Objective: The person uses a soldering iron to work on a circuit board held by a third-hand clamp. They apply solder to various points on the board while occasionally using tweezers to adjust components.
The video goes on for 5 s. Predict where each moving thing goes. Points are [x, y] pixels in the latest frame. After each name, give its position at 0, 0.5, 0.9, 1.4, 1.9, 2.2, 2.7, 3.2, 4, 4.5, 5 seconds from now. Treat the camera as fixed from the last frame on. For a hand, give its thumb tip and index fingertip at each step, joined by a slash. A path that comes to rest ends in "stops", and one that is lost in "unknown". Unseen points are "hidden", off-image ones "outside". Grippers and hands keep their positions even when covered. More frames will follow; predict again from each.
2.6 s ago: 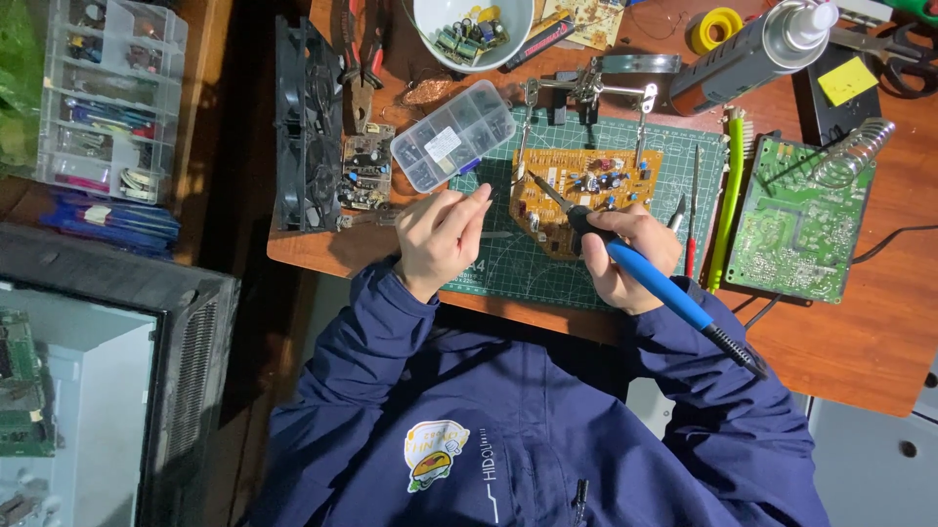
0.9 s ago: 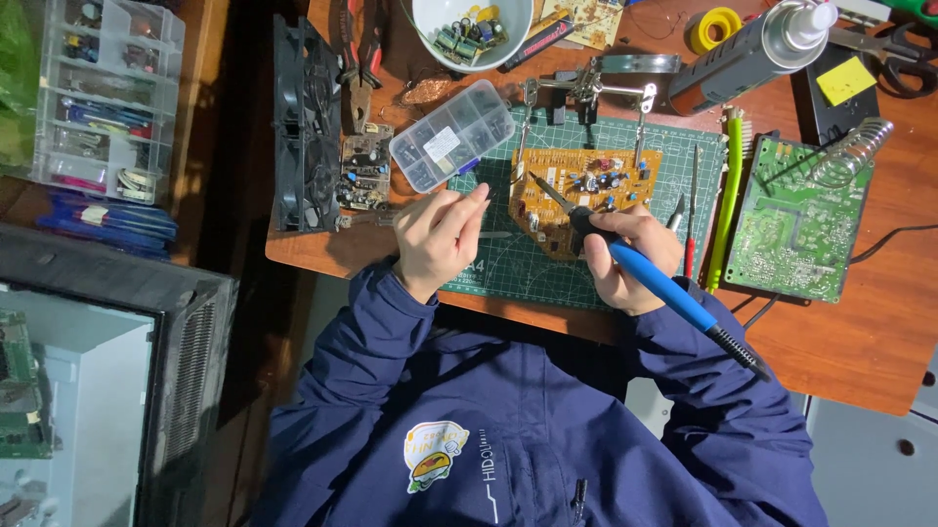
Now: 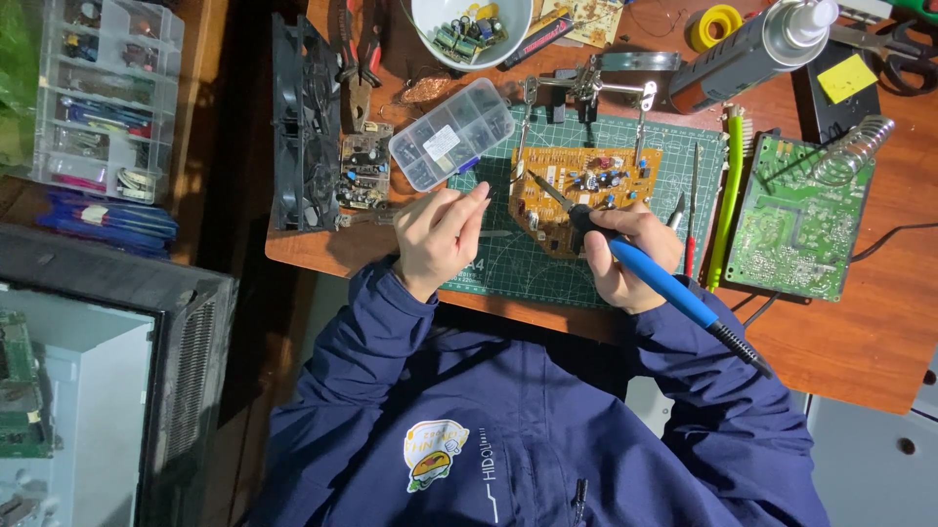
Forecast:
blue soldering iron: [646, 269] [644, 269] [645, 270] [643, 269] [648, 277] [693, 294] [763, 348] [734, 342] [731, 338] [729, 331] [689, 273]
thin piece of solder wire: [501, 189] [502, 190] [501, 189] [501, 189] [502, 190] [514, 193] [573, 277] [579, 272] [579, 269] [577, 273] [510, 211]
left hand: [482, 199]/[485, 191] [482, 199]/[485, 191] [480, 199]/[485, 191] [481, 199]/[484, 191] [481, 198]/[484, 190] [489, 204]/[491, 197] [558, 279]/[547, 281] [561, 282]/[561, 277] [550, 279]/[567, 270] [551, 284]/[550, 286] [491, 214]/[500, 210]
right hand: [594, 229]/[592, 214] [593, 230]/[591, 215] [594, 228]/[590, 213] [593, 229]/[589, 215] [602, 236]/[599, 222] [652, 252]/[650, 234] [708, 313]/[705, 301] [676, 301]/[669, 293] [671, 294]/[666, 285] [684, 291]/[678, 277] [649, 238]/[647, 223]

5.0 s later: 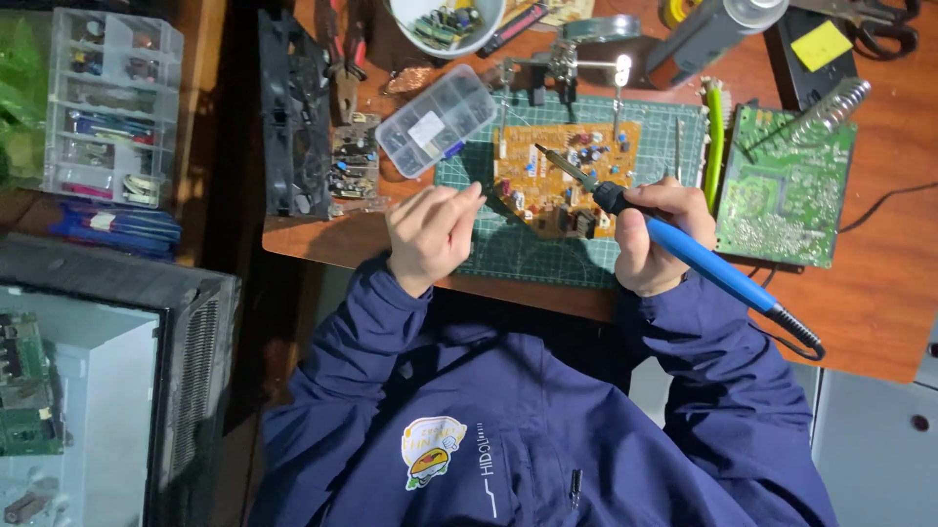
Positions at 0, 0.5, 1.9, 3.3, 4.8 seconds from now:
blue soldering iron: [673, 240] [622, 229] [631, 237] stops
thin piece of solder wire: [495, 189] [489, 158] [489, 154] [494, 144] [493, 146]
left hand: [477, 192]/[485, 188] [472, 165]/[472, 161] [471, 164]/[475, 157] stops
right hand: [631, 207]/[630, 195] [592, 200]/[596, 184] [584, 207]/[585, 191] stops

